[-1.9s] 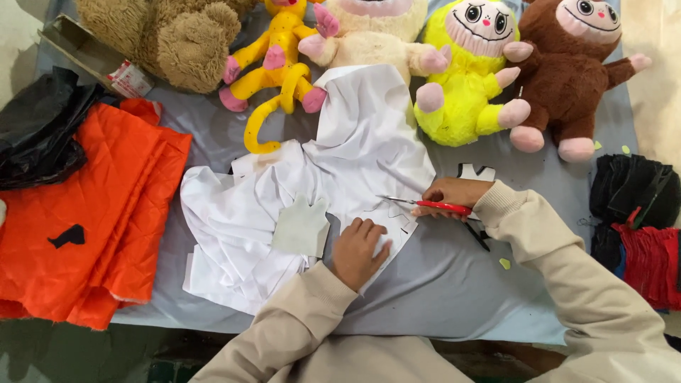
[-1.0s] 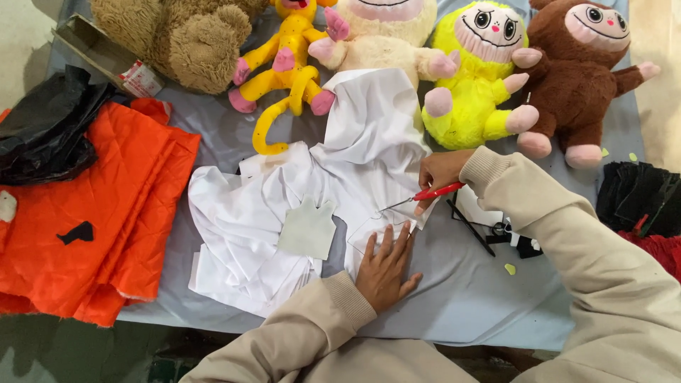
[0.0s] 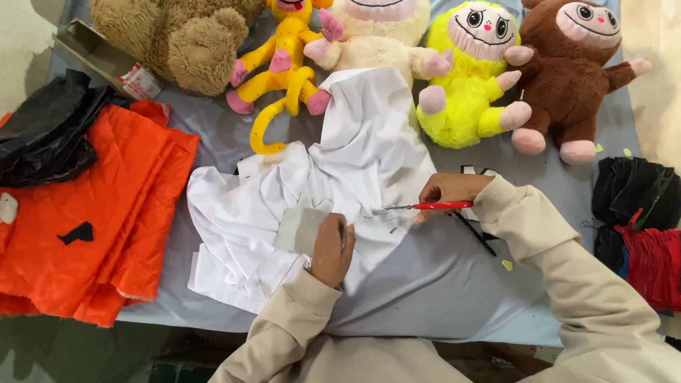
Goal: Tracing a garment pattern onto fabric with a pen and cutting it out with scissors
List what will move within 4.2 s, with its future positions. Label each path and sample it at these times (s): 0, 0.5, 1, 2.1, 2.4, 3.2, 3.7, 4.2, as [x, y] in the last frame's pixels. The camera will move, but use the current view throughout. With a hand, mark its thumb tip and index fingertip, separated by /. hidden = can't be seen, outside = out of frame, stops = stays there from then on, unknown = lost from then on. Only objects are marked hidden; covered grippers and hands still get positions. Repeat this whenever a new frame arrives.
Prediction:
red-handled scissors: [428, 206] [432, 208] [420, 219] [423, 215] [425, 214] [416, 216] stops
large white fabric piece: [372, 168] [366, 154] stops
left hand: [350, 226]/[347, 225] [362, 217]/[352, 192] [365, 213]/[352, 174] [359, 215]/[356, 177] [361, 218]/[363, 180] [371, 222]/[371, 178] stops
right hand: [420, 222]/[426, 218] [423, 227]/[432, 223] [411, 227]/[418, 239] [410, 228]/[422, 229] [412, 229]/[423, 229] [405, 229]/[421, 233] [404, 226]/[417, 232] [404, 224]/[421, 230]

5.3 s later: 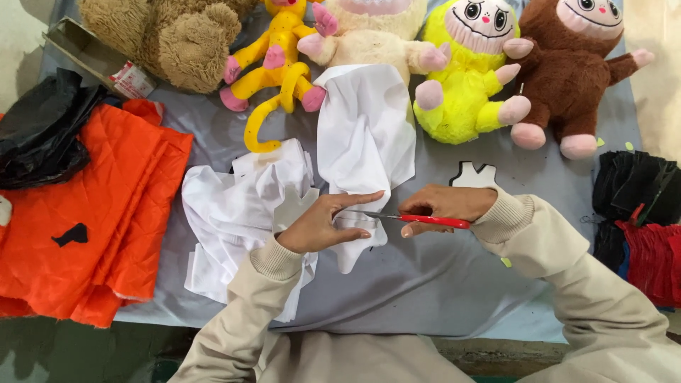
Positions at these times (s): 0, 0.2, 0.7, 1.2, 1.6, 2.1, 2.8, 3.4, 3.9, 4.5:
red-handled scissors: [413, 218] [414, 218] [420, 215] [415, 200] [416, 201] [412, 200] [403, 245] stops
large white fabric piece: [365, 149] [365, 149] [365, 147] [363, 134] stops
small traced white fabric cutout: hidden hidden hidden [370, 209] [375, 229] [373, 221] [358, 185] stops
left hand: [371, 236]/[384, 194] [372, 239]/[385, 194] [360, 223]/[365, 172] [353, 193]/[347, 165] [357, 205]/[369, 204] [382, 231]/[368, 206] [366, 189]/[366, 172] [379, 205]/[371, 174] stops
right hand: [401, 236]/[419, 231] [403, 236]/[421, 231] [406, 227]/[412, 229] [411, 200]/[396, 204] [390, 218]/[400, 205] [385, 209]/[400, 198] [408, 238]/[382, 241] [410, 242]/[387, 253] [404, 244]/[383, 255] [404, 244]/[382, 257]

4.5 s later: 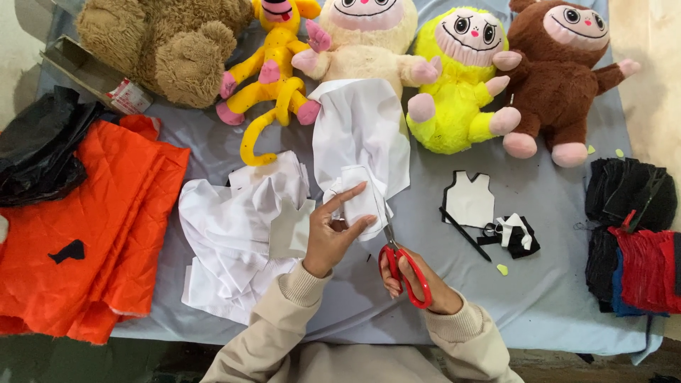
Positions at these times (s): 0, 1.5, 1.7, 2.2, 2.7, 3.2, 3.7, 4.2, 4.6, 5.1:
red-handled scissors: [397, 257] [401, 248] [403, 247] [410, 241] [392, 261] stops
small traced white fabric cutout: [358, 201] [368, 216] [371, 218] [362, 217] [329, 200] [331, 208] [326, 205] stops
white fabric offcut: hidden hidden hidden hidden [379, 187] [379, 187] [379, 187] [405, 204] [529, 236] [521, 239]
left hand: [374, 219]/[362, 185] [380, 236]/[371, 191] [383, 241]/[378, 196] [369, 237]/[364, 191] [332, 215]/[326, 181] [329, 207]/[328, 183] [320, 207]/[320, 187] [314, 205]/[318, 189] stops
right hand: [400, 254]/[379, 268] [402, 238]/[383, 259] [405, 239]/[379, 258] [408, 233]/[396, 254] [399, 273]/[399, 252] [374, 227]/[382, 209] [429, 215]/[434, 208] [415, 220]/[418, 211] [543, 233]/[538, 225] [516, 242]/[515, 230]

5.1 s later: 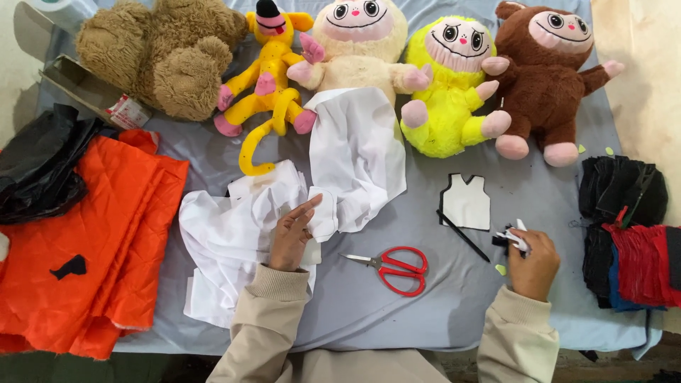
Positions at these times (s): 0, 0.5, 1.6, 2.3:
white fabric offcut: [518, 238] [529, 252] hidden [534, 257]
bunch of black and white scraps: [511, 242] [518, 250] hidden [519, 258]
black pen: [463, 236] [463, 236] [502, 199] [423, 222]
right hand: [514, 242]/[512, 230] [495, 252]/[538, 243] [507, 220]/[512, 211] [427, 243]/[436, 240]

